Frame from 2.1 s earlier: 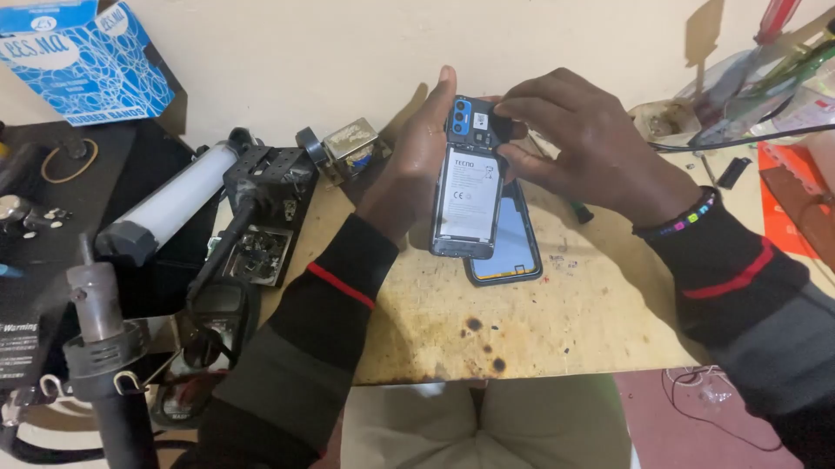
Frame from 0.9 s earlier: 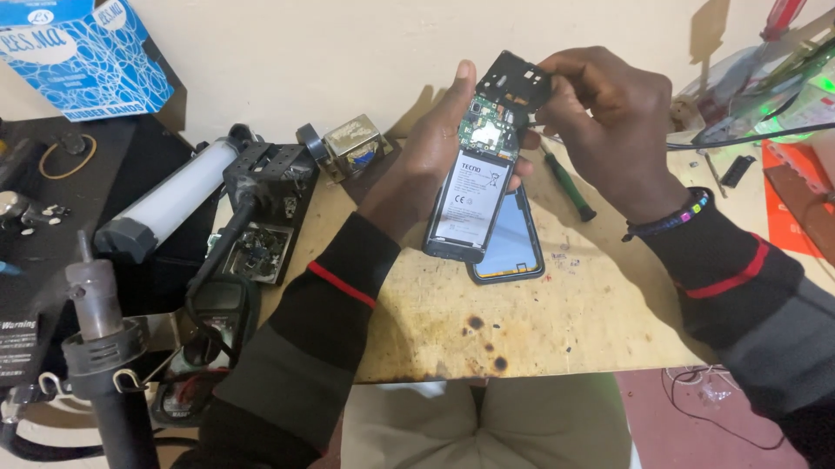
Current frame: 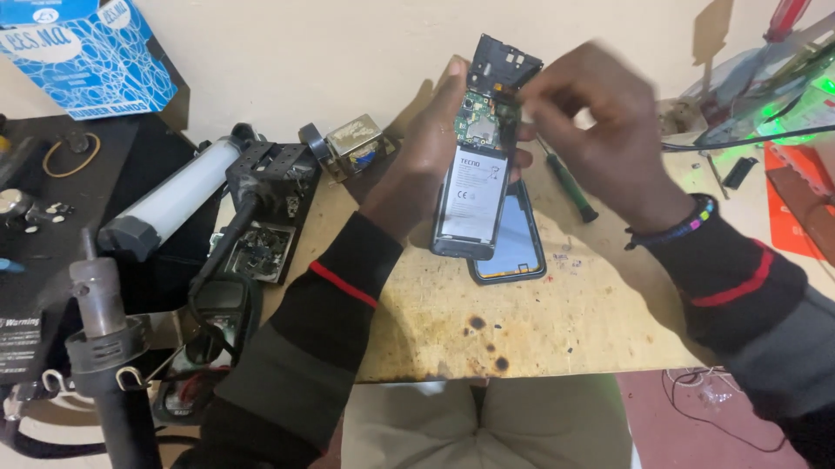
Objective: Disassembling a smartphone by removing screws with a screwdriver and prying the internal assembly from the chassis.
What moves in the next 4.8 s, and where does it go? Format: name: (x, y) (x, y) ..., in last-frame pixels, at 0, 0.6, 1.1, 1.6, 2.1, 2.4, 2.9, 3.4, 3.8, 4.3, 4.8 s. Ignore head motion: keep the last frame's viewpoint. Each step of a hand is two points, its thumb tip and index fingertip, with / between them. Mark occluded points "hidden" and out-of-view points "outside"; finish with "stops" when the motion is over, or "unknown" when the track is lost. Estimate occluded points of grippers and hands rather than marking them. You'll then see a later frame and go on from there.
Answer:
opened smartphone with white battery: (476, 176) (483, 182) (484, 185) (485, 185) (485, 188) (485, 189) (487, 194) (491, 177) stops
black plastic motherboard cover: (504, 68) (500, 76) (502, 78) (505, 80) (504, 81) (505, 84) (516, 88) (493, 65) (482, 59) (492, 63) (486, 58)
left hand: (451, 71)/(509, 65) (456, 73)/(463, 74) (454, 76)/(465, 76) (458, 74)/(470, 75) (462, 80)/(464, 78) (463, 83)/(467, 86) (476, 90)/(486, 89) (446, 72)/(452, 78) (436, 86)/(441, 74) (447, 86)/(453, 77) (444, 83)/(447, 65)
right hand: (526, 92)/(525, 105) (488, 150)/(482, 144) (488, 151)/(485, 150) (487, 151)/(488, 150) (489, 151)/(488, 148) (490, 150)/(488, 156) (495, 154)/(503, 166) (495, 137)/(488, 138) (492, 139)/(487, 137) (503, 143)/(497, 145) (519, 126)/(523, 130)

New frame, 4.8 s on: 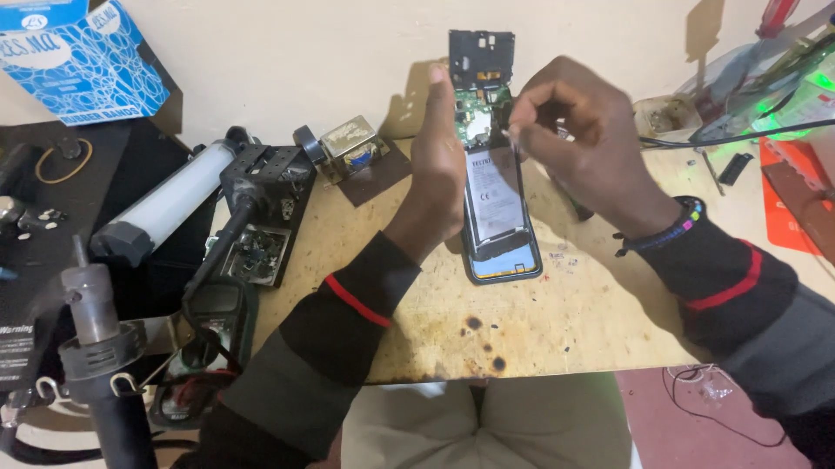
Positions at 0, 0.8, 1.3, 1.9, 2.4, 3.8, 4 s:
opened smartphone with white battery: (492, 173) (483, 167) (487, 171) (478, 165) (475, 162) (418, 124) (414, 123)
black plastic motherboard cover: (481, 59) (470, 52) (485, 57) (468, 51) (468, 47) (394, 11) (389, 11)
left hand: (440, 83)/(444, 65) (422, 68)/(501, 77) (438, 77)/(441, 64) (427, 80)/(422, 57) (422, 75)/(498, 72) (337, 24)/(439, 33) (333, 20)/(433, 33)
right hand: (515, 126)/(519, 130) (504, 121)/(499, 125) (513, 126)/(511, 137) (514, 122)/(496, 117) (513, 111)/(502, 113) (585, 117)/(577, 125) (616, 125)/(598, 135)

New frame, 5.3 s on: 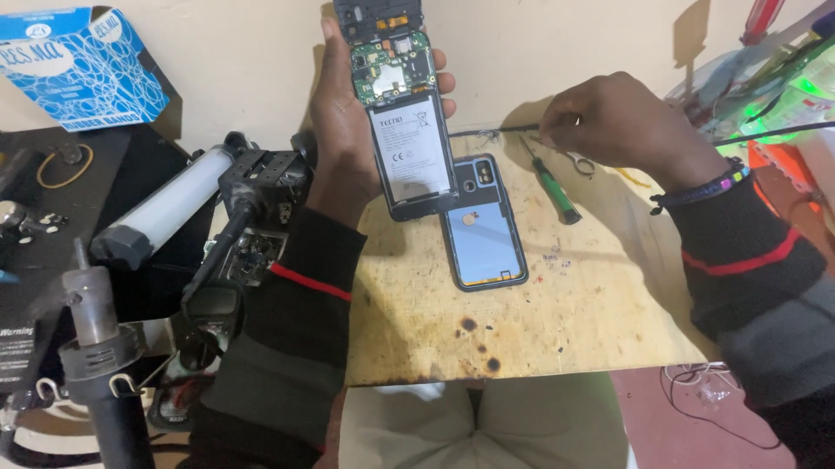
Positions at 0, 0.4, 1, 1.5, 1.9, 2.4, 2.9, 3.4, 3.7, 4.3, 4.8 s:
opened smartphone with white battery: (406, 128) (423, 134) (420, 135) (440, 150) (442, 151) (441, 150) (438, 153) (449, 158) stops
black plastic motherboard cover: (378, 17) (400, 18) (392, 16) (425, 31) (424, 35) (425, 33) (424, 35) (440, 43) (444, 42) (444, 46) (438, 46)
green-handled screwdriver: (551, 185) (551, 185) (519, 189) (506, 196) stops
left hand: (324, 31)/(424, 40) (347, 45)/(436, 42) (337, 41)/(434, 45) (372, 52)/(461, 61) (371, 54)/(462, 66) (373, 51)/(460, 62) (372, 56)/(464, 70) (388, 66)/(472, 71) (393, 66)/(482, 86) (391, 60)/(476, 73) (384, 59)/(470, 73)
right hand: (559, 135)/(550, 142) (567, 102)/(558, 111) (569, 169)/(566, 183) (567, 169)/(572, 181) (529, 188)/(549, 196) (529, 179)/(559, 193) (552, 173)/(572, 194) (536, 135)/(558, 153) (515, 117)/(502, 121) (499, 135)/(490, 131) (494, 140)/(489, 136)

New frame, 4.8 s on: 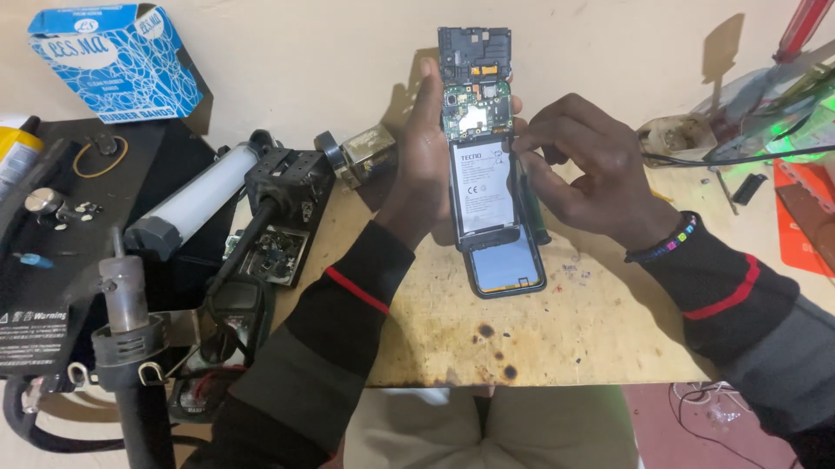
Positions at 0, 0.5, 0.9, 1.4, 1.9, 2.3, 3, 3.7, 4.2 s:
right hand: (525, 149)/(520, 145) (526, 148)/(519, 140) (529, 140)/(525, 137) (528, 143)/(523, 137) (526, 144)/(525, 136) (534, 137)/(533, 131) stops

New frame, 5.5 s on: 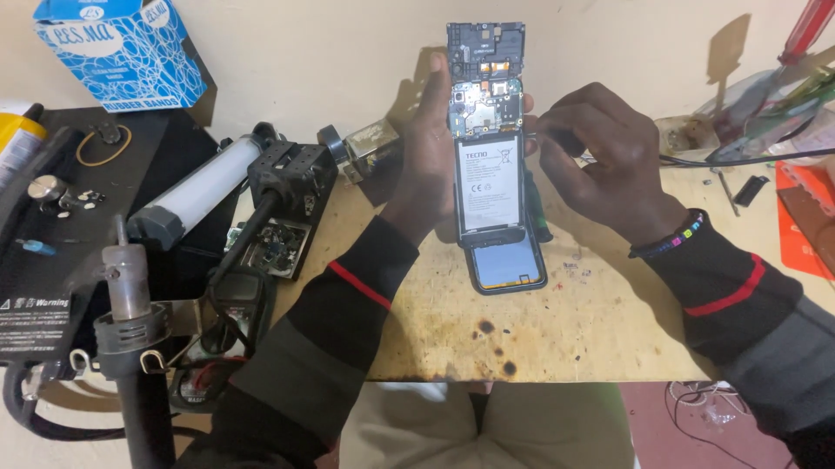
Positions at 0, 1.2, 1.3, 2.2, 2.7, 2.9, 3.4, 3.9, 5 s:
opened smartphone with white battery: (489, 163) (492, 164) (490, 164) (478, 149) (475, 142) (475, 142) (485, 157) (494, 164) (477, 152)
black plastic motherboard cover: (485, 51) (491, 50) (490, 51) (462, 34) (451, 31) (454, 35) (477, 47) (489, 54) (457, 42)
left hand: (433, 64)/(512, 72) (439, 61)/(517, 71) (438, 62)/(516, 72) (410, 55)/(510, 86) (399, 53)/(485, 57) (401, 53)/(492, 63) (427, 57)/(503, 75) (431, 64)/(513, 82) (400, 57)/(492, 75)
right hand: (549, 131)/(538, 128) (542, 133)/(536, 126) (544, 132)/(533, 127) (519, 148)/(520, 146) (506, 171)/(500, 172) (506, 173)/(502, 174) (539, 121)/(535, 104) (521, 140)/(511, 128) (525, 140)/(524, 139)

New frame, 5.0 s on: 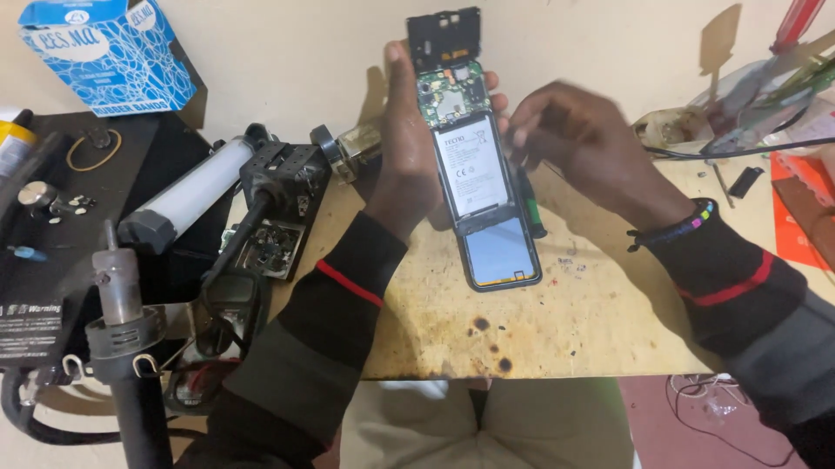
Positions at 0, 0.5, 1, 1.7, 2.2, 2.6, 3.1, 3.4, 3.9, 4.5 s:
opened smartphone with white battery: (467, 149) (494, 203) (471, 167) (411, 119) (415, 122) (423, 127) (465, 150) (471, 154) (485, 141) (478, 136)
black plastic motherboard cover: (444, 38) (547, 104) (592, 61) (489, 149) (489, 183) (498, 181) (498, 181) hidden hidden hidden
left hand: (386, 55)/(481, 71) (499, 80)/(566, 109) (439, 54)/(517, 83) (332, 22)/(422, 18) (341, 24)/(428, 22) (351, 26)/(440, 26) (405, 45)/(484, 59) (416, 49)/(492, 61) (437, 30)/(517, 47) (424, 19)/(516, 60)
right hand: (516, 135)/(515, 134) (534, 107)/(541, 75) (598, 46)/(603, 68) (497, 144)/(501, 131) (491, 175)/(492, 166) (499, 161)/(502, 164) (624, 138)/(604, 158) (583, 174)/(581, 191) (580, 153)/(584, 167) (716, 64)/(750, 80)

